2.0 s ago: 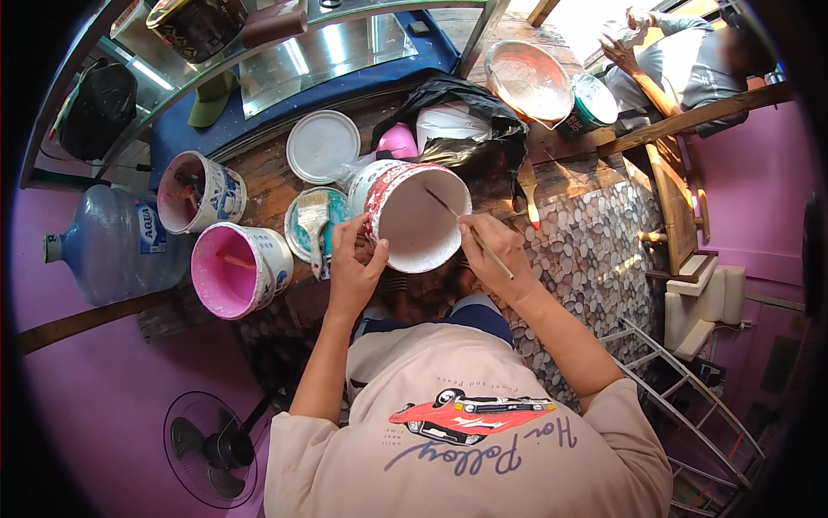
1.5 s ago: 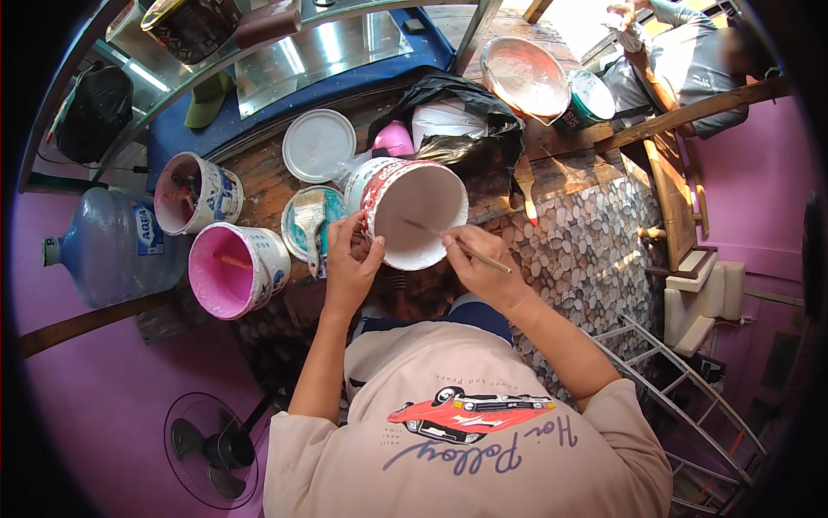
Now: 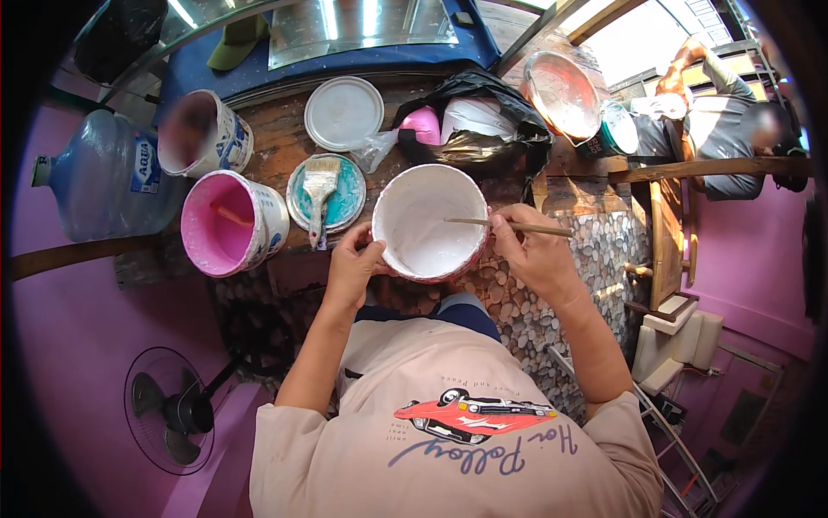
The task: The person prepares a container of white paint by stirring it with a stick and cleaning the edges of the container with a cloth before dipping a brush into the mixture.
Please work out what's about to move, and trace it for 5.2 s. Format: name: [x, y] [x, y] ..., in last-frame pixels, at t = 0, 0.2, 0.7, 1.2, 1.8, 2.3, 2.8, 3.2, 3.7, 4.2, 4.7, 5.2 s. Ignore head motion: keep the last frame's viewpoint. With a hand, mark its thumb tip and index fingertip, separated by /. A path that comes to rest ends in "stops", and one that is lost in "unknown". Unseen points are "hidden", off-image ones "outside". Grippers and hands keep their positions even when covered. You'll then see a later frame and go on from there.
white paint bucket with red markings: [431, 223] [431, 230] [430, 231] [426, 219] [419, 205] [420, 203] [420, 202] [418, 200] [414, 198] [423, 202] stops
thin wooden stirring stick: [510, 227] [505, 227] [493, 236] [462, 251] [483, 228] [469, 231] [466, 229] [466, 218] [444, 231] [478, 233] [484, 245] [478, 239]
left hand: [383, 242]/[380, 224] [384, 249]/[381, 234] [384, 253]/[379, 234] [382, 243]/[373, 220] [386, 234]/[370, 207] [390, 232]/[374, 203] [387, 229]/[371, 200] [380, 226]/[365, 200] [373, 224]/[360, 198] [387, 228]/[372, 198] [398, 230]/[383, 198] [396, 230]/[382, 199]
right hand: [498, 222]/[500, 220] [493, 223]/[496, 221] [482, 238]/[483, 235] [461, 246]/[458, 240] [473, 225]/[472, 219] [461, 231]/[460, 227] [462, 224]/[460, 217] [460, 219]/[457, 207] [445, 231]/[444, 218] [471, 236]/[471, 229] [476, 244]/[477, 241] [472, 241]/[471, 237]

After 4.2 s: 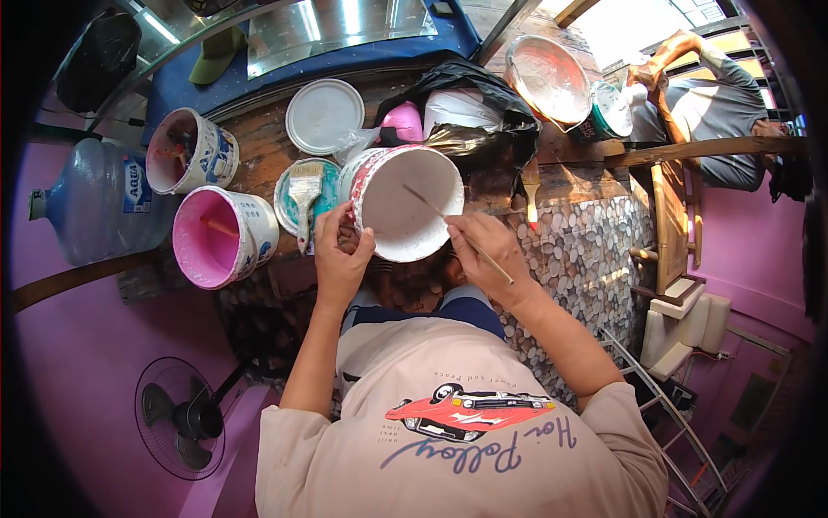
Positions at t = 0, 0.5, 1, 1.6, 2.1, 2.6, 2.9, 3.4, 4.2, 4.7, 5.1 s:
thin wooden stirring stick: [459, 231] [467, 243] [460, 237] [454, 249] [465, 225] [452, 246] [461, 218] [438, 252] [449, 243] [450, 247] [469, 222]
right hand: [453, 234]/[452, 227] [459, 243]/[459, 239] [454, 239]/[453, 235] [451, 244]/[450, 238] [457, 228]/[457, 223] [444, 245]/[442, 239] [456, 219]/[456, 212] [431, 248]/[431, 245] [444, 240]/[443, 237] [441, 242]/[442, 241] [460, 220]/[459, 215]

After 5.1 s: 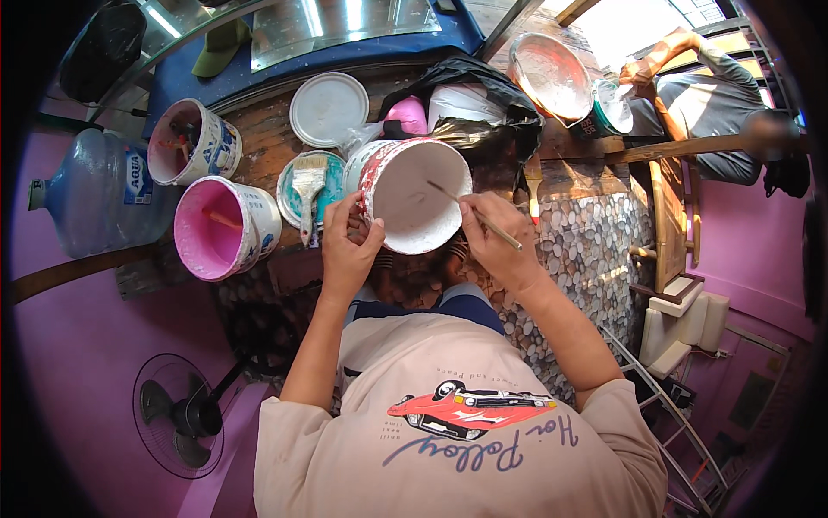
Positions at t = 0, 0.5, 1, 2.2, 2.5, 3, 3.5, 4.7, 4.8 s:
thin wooden stirring stick: [475, 212] [457, 229] [452, 236] [439, 235] [447, 201] [461, 208] [453, 235] [451, 225] [455, 225]
right hand: [466, 210]/[465, 206] [453, 228]/[454, 225] [445, 233]/[448, 231] [434, 233]/[436, 230] [439, 204]/[438, 194] [456, 210]/[458, 205] [447, 228]/[448, 227] [450, 227]/[452, 226] [456, 225]/[457, 223]

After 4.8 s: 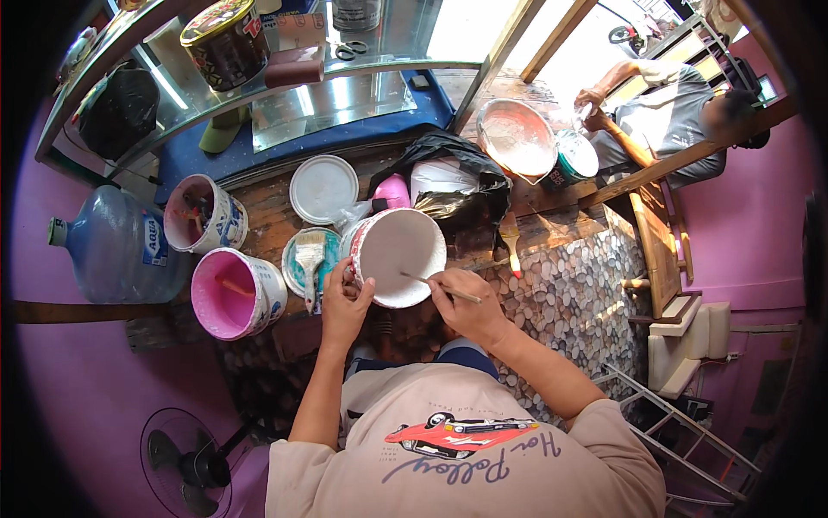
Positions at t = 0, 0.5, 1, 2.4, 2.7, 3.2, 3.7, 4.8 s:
thin wooden stirring stick: [440, 286] [452, 277] [459, 272] [552, 223] [552, 223] [552, 223] [552, 223] hidden
knotted plastic bag of white paint: [580, 119] [580, 119] [580, 119] [580, 119] [580, 119] [522, 93] [523, 82] [571, 215]
left hand: [370, 283]/[353, 261] [361, 292]/[347, 273] [361, 286]/[347, 268] [349, 256]/[332, 246] [481, 154]/[476, 149] [503, 99]/[511, 84] [503, 81]/[498, 76] [663, 149]/[627, 112]
right hand: [437, 285]/[438, 283] [452, 278]/[455, 276] [461, 275]/[461, 271] [560, 273]/[556, 271] [550, 260]/[544, 260] [536, 288]/[525, 292] [520, 288]/[512, 293] [583, 152]/[616, 125]

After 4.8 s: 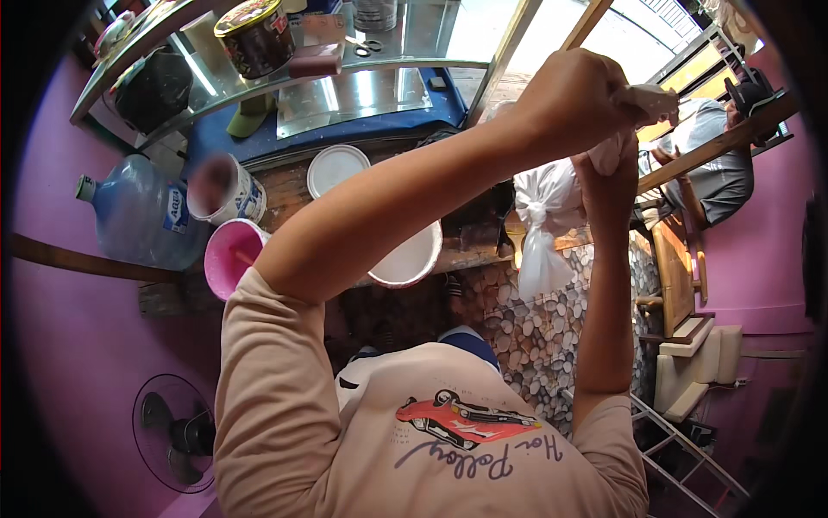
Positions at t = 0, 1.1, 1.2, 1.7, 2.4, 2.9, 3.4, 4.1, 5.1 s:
knotted plastic bag of white paint: [556, 194] [461, 297] [458, 298] [460, 292] [465, 292] [473, 294] [477, 290] [482, 287] [490, 281]
left hand: [648, 128]/[614, 97] [471, 296]/[461, 278] [472, 295]/[462, 278] [484, 291]/[473, 270] [486, 289]/[477, 279] [492, 291]/[485, 288] [495, 286]/[489, 284] [506, 285]/[501, 281] [512, 277]/[506, 279]
right hand: [574, 138]/[610, 115] [457, 264]/[451, 254] [461, 265]/[453, 258] [456, 256]/[457, 261] [450, 264]/[452, 266] [448, 263]/[453, 265] [448, 250]/[453, 253] [443, 251]/[458, 249] [457, 238]/[469, 239]

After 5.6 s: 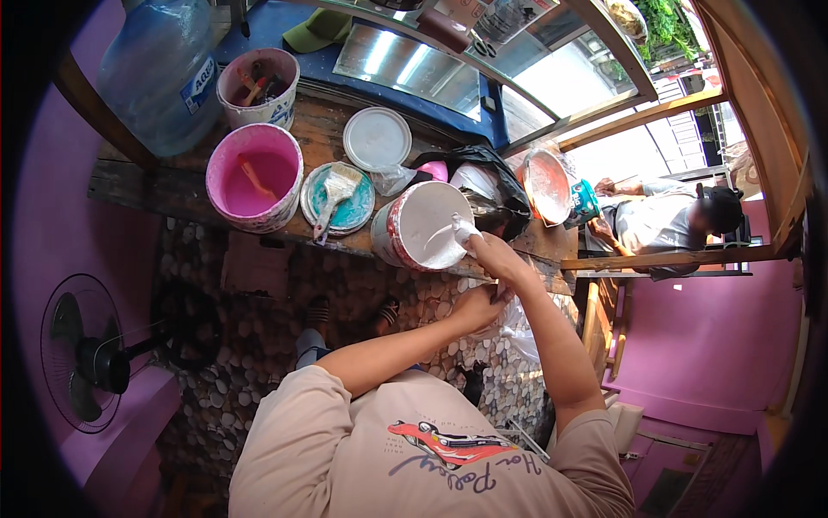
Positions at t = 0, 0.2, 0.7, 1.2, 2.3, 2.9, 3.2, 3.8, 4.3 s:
left hand: [513, 292]/[498, 298] [512, 293]/[495, 297] [503, 296]/[492, 293] [507, 296]/[491, 296] [503, 293]/[488, 296] [506, 296]/[490, 299] [506, 296]/[491, 298] [505, 295]/[488, 301] [498, 295]/[479, 299]

